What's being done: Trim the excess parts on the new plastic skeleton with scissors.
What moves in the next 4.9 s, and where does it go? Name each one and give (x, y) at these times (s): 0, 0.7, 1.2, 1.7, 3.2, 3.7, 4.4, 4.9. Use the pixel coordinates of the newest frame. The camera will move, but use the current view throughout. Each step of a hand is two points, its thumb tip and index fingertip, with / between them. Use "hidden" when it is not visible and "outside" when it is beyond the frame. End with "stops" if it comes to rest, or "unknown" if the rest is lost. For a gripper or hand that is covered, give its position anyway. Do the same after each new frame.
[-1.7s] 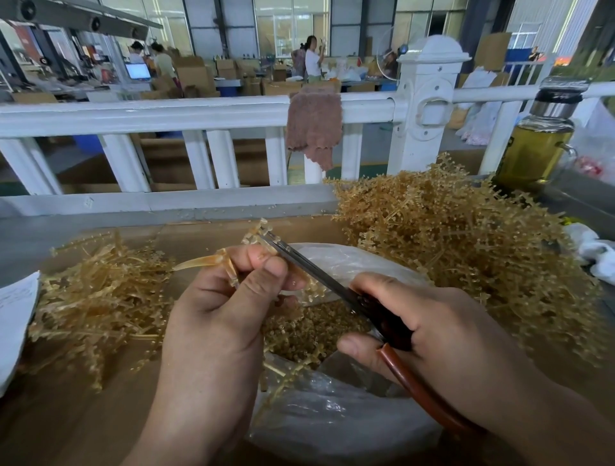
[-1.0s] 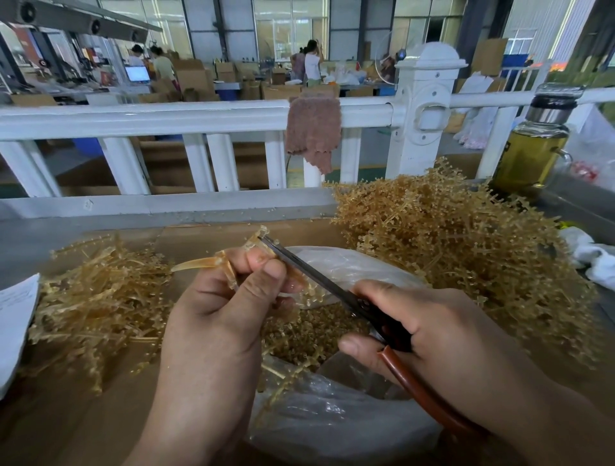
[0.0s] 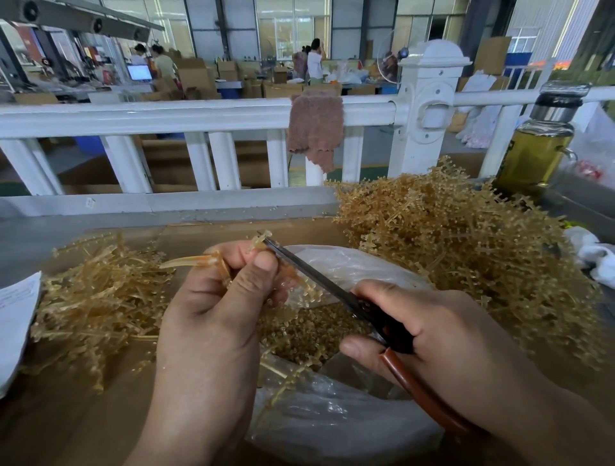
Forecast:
red-handled scissors: (373, 315) (368, 318) (360, 316) (361, 317) (364, 316) (363, 320) (386, 291) (432, 259)
amber branched plastic skeleton: (254, 267) (245, 268) (241, 267) (244, 271) (249, 274) (248, 274) (303, 290) (318, 288)
left hand: (264, 257)/(273, 267) (258, 253)/(253, 240) (253, 246)/(261, 255) (253, 256)/(253, 267) (252, 252)/(268, 260) (251, 251)/(270, 262) (302, 253)/(315, 286) (340, 308)/(324, 307)
right hand: (345, 346)/(351, 299) (343, 351)/(343, 304) (333, 357)/(334, 303) (335, 353)/(337, 303) (338, 348)/(343, 306) (336, 346)/(345, 320) (346, 321)/(346, 269) (386, 281)/(390, 234)

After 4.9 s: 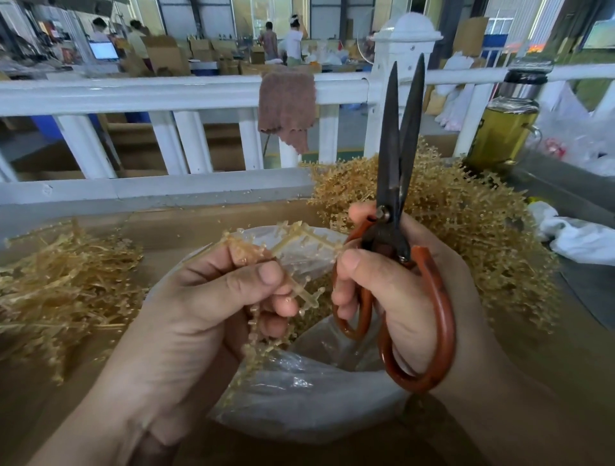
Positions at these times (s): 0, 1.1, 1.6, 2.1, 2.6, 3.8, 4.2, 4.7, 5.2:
red-handled scissors: (388, 231) (334, 289) (334, 303) (339, 300) (338, 295) (343, 293) stops
amber branched plastic skeleton: (274, 264) (182, 239) (193, 244) (209, 246) (209, 244) (212, 241) stops
left hand: (295, 283)/(281, 283) (179, 228)/(185, 229) (217, 245)/(207, 240) (217, 246)/(228, 245) (215, 246)/(224, 247) (222, 244)/(223, 244) (220, 240)/(222, 244) (221, 245)/(222, 248) (218, 239)/(217, 247)
right hand: (342, 254)/(348, 207) (311, 331)/(304, 282) (303, 350)/(306, 306) (314, 345)/(307, 286) (315, 339)/(312, 280) (317, 336)/(312, 273) (318, 329)/(317, 280) (318, 322)/(326, 290) (315, 322)/(322, 291)

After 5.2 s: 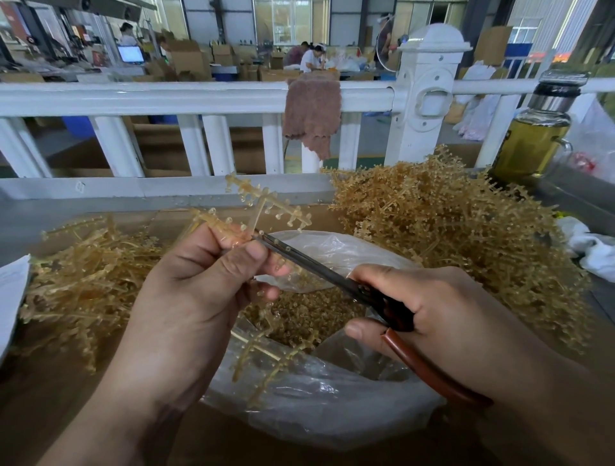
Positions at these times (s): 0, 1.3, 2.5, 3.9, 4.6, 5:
red-handled scissors: (375, 301) (371, 304) (370, 306) (366, 307) (364, 308) (366, 302)
left hand: (261, 244)/(256, 250) (271, 255)/(267, 257) (264, 246)/(262, 255) (258, 249)/(264, 258) (244, 243)/(249, 252) (261, 242)/(264, 247)
right hand: (347, 329)/(352, 298) (351, 325)/(348, 297) (347, 324)/(348, 290) (342, 333)/(352, 310) (333, 341)/(328, 286) (338, 332)/(337, 275)

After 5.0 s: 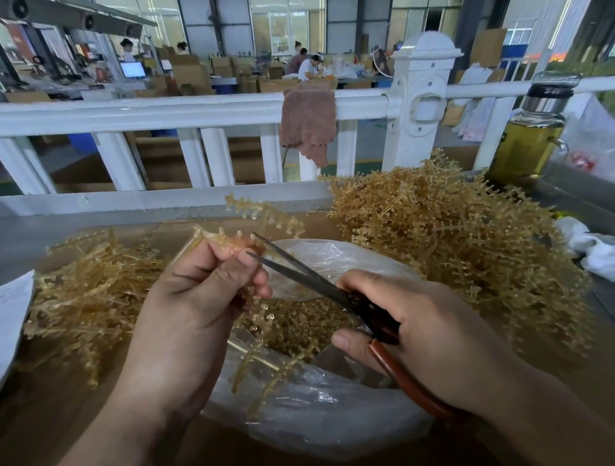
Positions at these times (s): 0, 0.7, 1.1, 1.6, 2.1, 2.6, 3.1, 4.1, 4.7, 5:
amber branched plastic skeleton: (246, 256) (254, 258) (257, 260) (258, 260) (257, 259) (259, 261) (262, 264) (264, 263) (270, 268) (270, 267)
left hand: (256, 255)/(260, 259) (254, 261)/(264, 265) (261, 256)/(265, 281) (259, 259)/(263, 280) (256, 257)/(264, 280) (267, 264)/(266, 285) (264, 264)/(268, 289) (274, 261)/(270, 290) (273, 271)/(278, 291) (275, 272)/(279, 290)
right hand: (335, 341)/(334, 284) (346, 332)/(347, 291) (348, 331)/(347, 297) (346, 330)/(362, 317) (350, 325)/(353, 311) (347, 329)/(350, 300) (346, 325)/(354, 310) (347, 335)/(349, 296) (347, 338)/(343, 293) (347, 335)/(347, 301)

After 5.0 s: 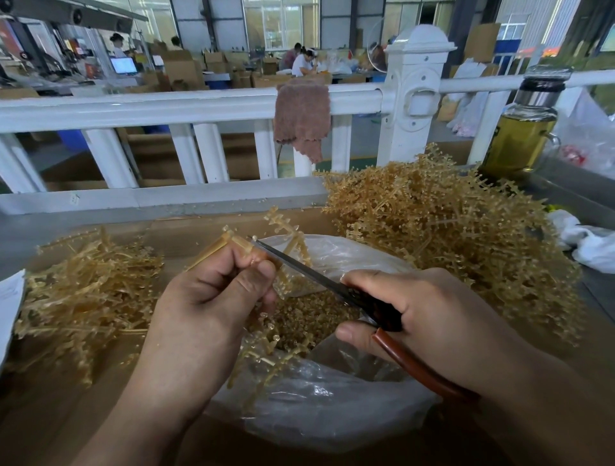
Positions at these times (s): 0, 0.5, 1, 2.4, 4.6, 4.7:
red-handled scissors: (366, 304) (368, 305) (364, 306) (361, 303) hidden (416, 237)
amber branched plastic skeleton: (263, 262) (265, 264) (260, 263) (256, 264) (335, 263) (307, 261)
left hand: (268, 267)/(272, 285) (266, 270)/(270, 290) (261, 266)/(267, 295) (251, 249)/(257, 251) (335, 331)/(319, 288) (323, 295)/(302, 280)

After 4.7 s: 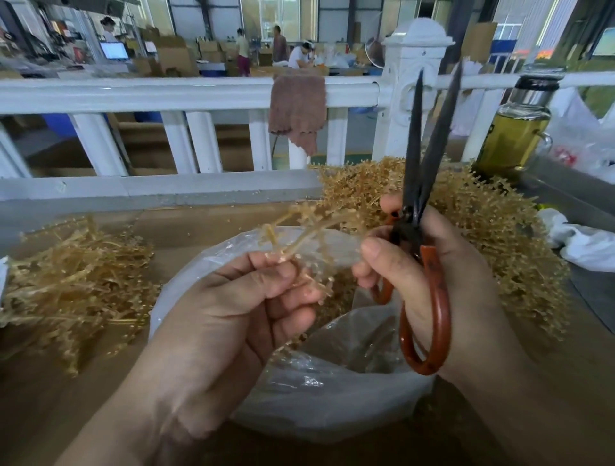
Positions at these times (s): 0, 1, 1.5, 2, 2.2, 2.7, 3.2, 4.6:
red-handled scissors: (408, 227) (345, 296) (347, 297) stops
amber branched plastic skeleton: (298, 250) (212, 226) (219, 226) (221, 226) (222, 225) (223, 227) (222, 227) (217, 233)
left hand: (314, 284)/(293, 269) (226, 235)/(219, 243) (231, 242)/(227, 253) (240, 239)/(230, 247) (239, 242)/(232, 243) (239, 243)/(232, 244) (235, 242)/(234, 248) (229, 242)/(224, 246)
right hand: (358, 239)/(373, 196) (310, 333)/(314, 283) (316, 329)/(323, 287) (312, 331)/(321, 289) (315, 330)/(318, 286) (315, 330)/(320, 290) (320, 320)/(322, 283) (318, 318)/(317, 284)

